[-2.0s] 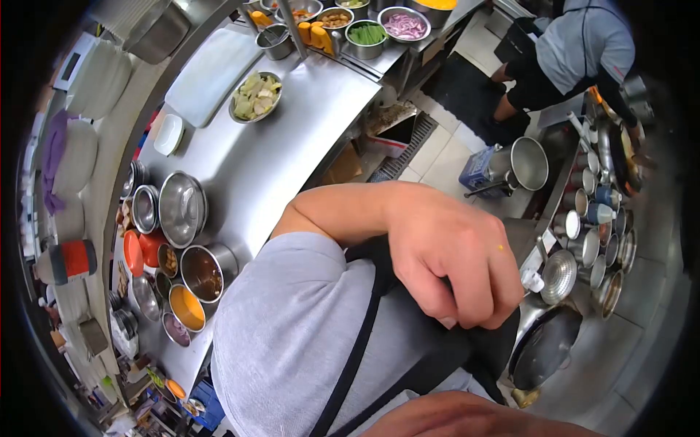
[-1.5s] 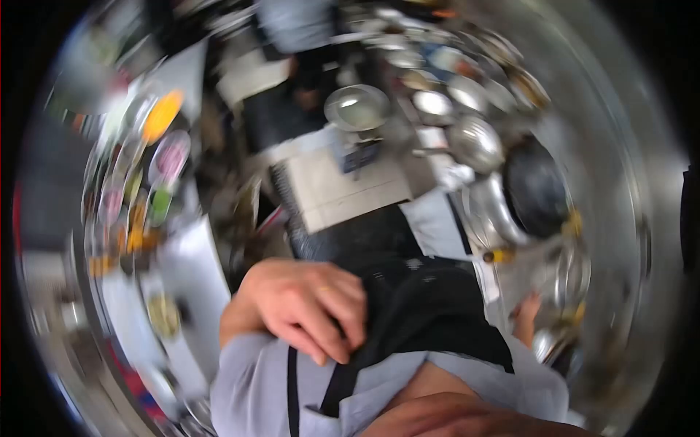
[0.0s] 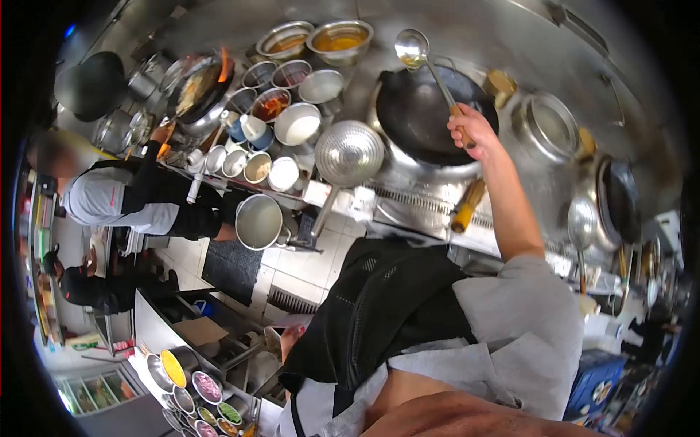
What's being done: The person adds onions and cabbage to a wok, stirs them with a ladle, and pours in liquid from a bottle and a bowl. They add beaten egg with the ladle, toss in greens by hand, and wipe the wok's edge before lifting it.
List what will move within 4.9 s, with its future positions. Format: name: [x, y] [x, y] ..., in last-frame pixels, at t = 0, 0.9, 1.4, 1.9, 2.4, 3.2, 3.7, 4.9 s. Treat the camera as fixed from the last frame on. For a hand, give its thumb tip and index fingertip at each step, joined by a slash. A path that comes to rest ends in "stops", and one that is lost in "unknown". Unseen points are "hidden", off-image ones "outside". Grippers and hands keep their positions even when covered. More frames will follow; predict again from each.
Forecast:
long steel ladle with wooden handle: [434, 74] [304, 217] [235, 388] [214, 396] [209, 398] [209, 407] [222, 344] [480, 157]
steel bowl for chopped cabbage and vegetables: outside outside outside outside outside outside outside [317, 256]
left hand: [298, 329]/[299, 328] [332, 373]/[329, 366] [302, 407]/[297, 402] [273, 405]/[269, 400] [264, 404]/[260, 400] [261, 414]/[255, 410] outside [299, 278]/[294, 269]
right hand: [452, 118]/[452, 108] [402, 250]/[380, 237] [279, 376]/[268, 370] [248, 380]/[227, 380] [230, 389]/[219, 381] [235, 402]/[223, 392] [290, 365]/[271, 351] [495, 212]/[497, 180]

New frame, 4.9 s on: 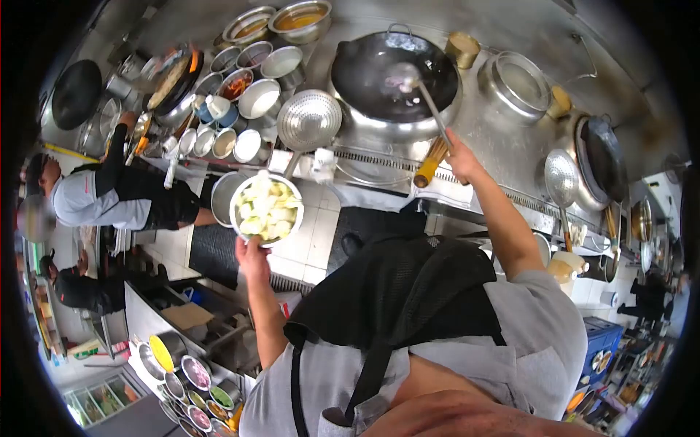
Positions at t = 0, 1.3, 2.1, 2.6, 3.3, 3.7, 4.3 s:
long steel ladle with wooden handle: [431, 105] [418, 110] [419, 109] [423, 103] [433, 86] [400, 103] [453, 117]
steel bowl for chopped cabbage and vegetables: [267, 210] [331, 149] [325, 150] [312, 156] [288, 152] [288, 100] [365, 7]
left hand: [257, 237]/[253, 229] [315, 180]/[313, 172] [309, 183]/[308, 175] [301, 189]/[298, 181] [282, 184]/[281, 175] [284, 125]/[285, 119] [348, 27]/[348, 21]
right hand: [453, 158]/[452, 127] [450, 168]/[445, 136] [461, 177]/[454, 143] [449, 158]/[445, 126] [432, 139]/[443, 114] [431, 158]/[428, 129] [477, 191]/[481, 160]

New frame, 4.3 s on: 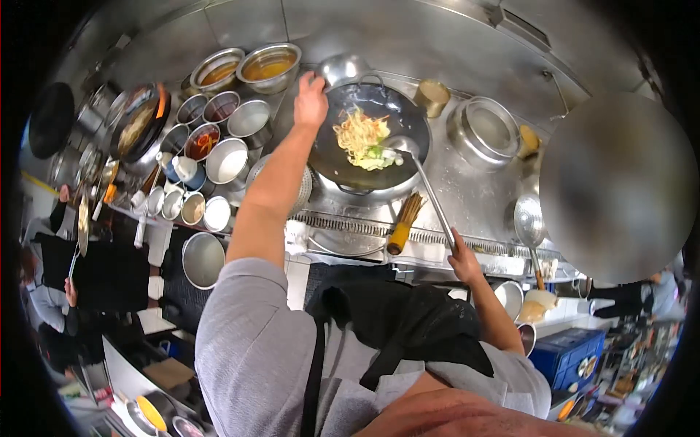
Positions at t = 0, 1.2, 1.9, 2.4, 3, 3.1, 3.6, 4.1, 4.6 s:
long steel ladle with wooden handle: [427, 186] [238, 118] [232, 98] [351, 130] [395, 155] [398, 151] [426, 152] [408, 203] [399, 178]
steel bowl for chopped cabbage and vegetables: [342, 72] [185, 227] [165, 220] [219, 318] outside outside outside hidden hidden
black wok with loop handles: [366, 137] [366, 137] [366, 137] [366, 137] [366, 137] [366, 137] [366, 137] [357, 167] [351, 176]
left hand: [321, 92]/[321, 85] [229, 259]/[227, 253] [216, 250]/[215, 246] [233, 292]/[232, 290] outside outside [331, 237]/[329, 230] [372, 213]/[359, 212] [353, 250]/[343, 247]
right hand: [451, 259]/[455, 228] [264, 146]/[261, 134] [248, 120]/[252, 107] [394, 158]/[381, 148] [427, 168]/[429, 173] [430, 166]/[430, 169] [447, 208]/[445, 185] [479, 263]/[459, 225] [437, 263]/[436, 225]

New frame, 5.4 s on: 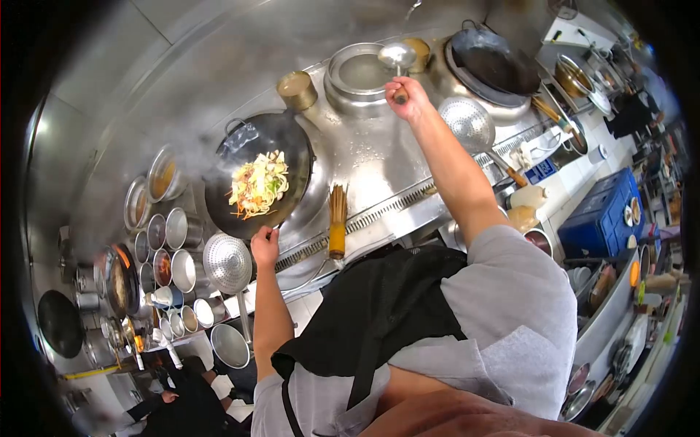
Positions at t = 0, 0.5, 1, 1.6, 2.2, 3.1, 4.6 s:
left hand: [276, 231]/[272, 234] [277, 230]/[272, 234] [357, 275]/[372, 259] [270, 324]/[269, 316] [269, 303]/[265, 289] [297, 338]/[294, 335] [290, 345]/[287, 345]
right hand: [392, 80]/[394, 84] [405, 77]/[406, 80] [401, 79]/[401, 83] [405, 77]/[406, 81] [396, 75]/[396, 77] [393, 76]/[394, 77] [402, 68]/[402, 69]

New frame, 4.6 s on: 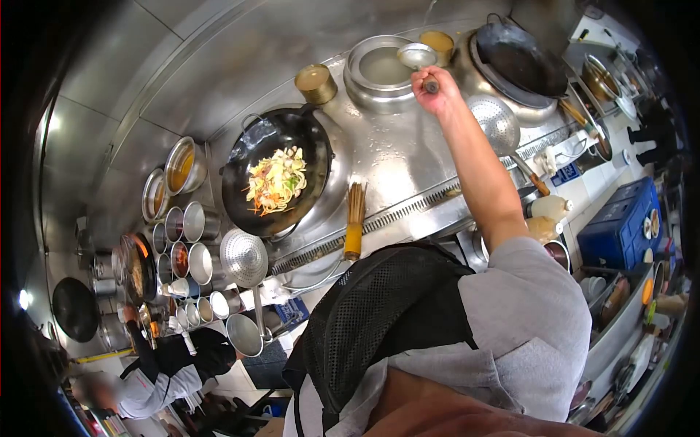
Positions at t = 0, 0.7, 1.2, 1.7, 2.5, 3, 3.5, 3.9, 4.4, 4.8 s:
long steel ladle with wooden handle: [422, 67] [419, 63] [420, 65] [400, 73] [275, 189] [291, 184] [394, 69] [414, 71] [416, 64] [417, 61]
left hand: [302, 340]/[299, 340] [300, 335]/[297, 336] [305, 335]/[303, 337] [309, 353]/[308, 347] [283, 338]/[284, 329] [291, 331]/[292, 322] [304, 326]/[303, 318] [311, 337]/[308, 330] [323, 338]/[318, 330] [323, 338]/[322, 332]
right hand: [423, 68]/[423, 69] [421, 65]/[422, 66] [421, 66]/[422, 68] [407, 75]/[412, 78] [305, 224]/[303, 207] [332, 241]/[331, 204] [394, 79]/[398, 79] [421, 73]/[420, 76] [421, 65]/[420, 66] [422, 61]/[422, 62]

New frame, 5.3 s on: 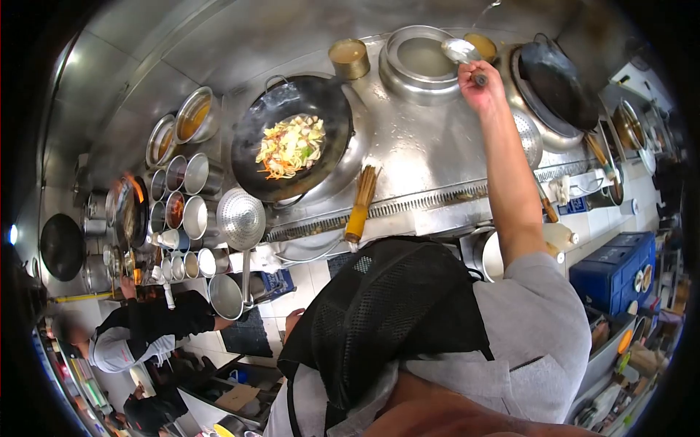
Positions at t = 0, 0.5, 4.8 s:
long steel ladle with wooden handle: [468, 61] [465, 61] [452, 74]
right hand: [472, 63]/[473, 63] [471, 62]/[471, 63] [461, 81]/[463, 82]

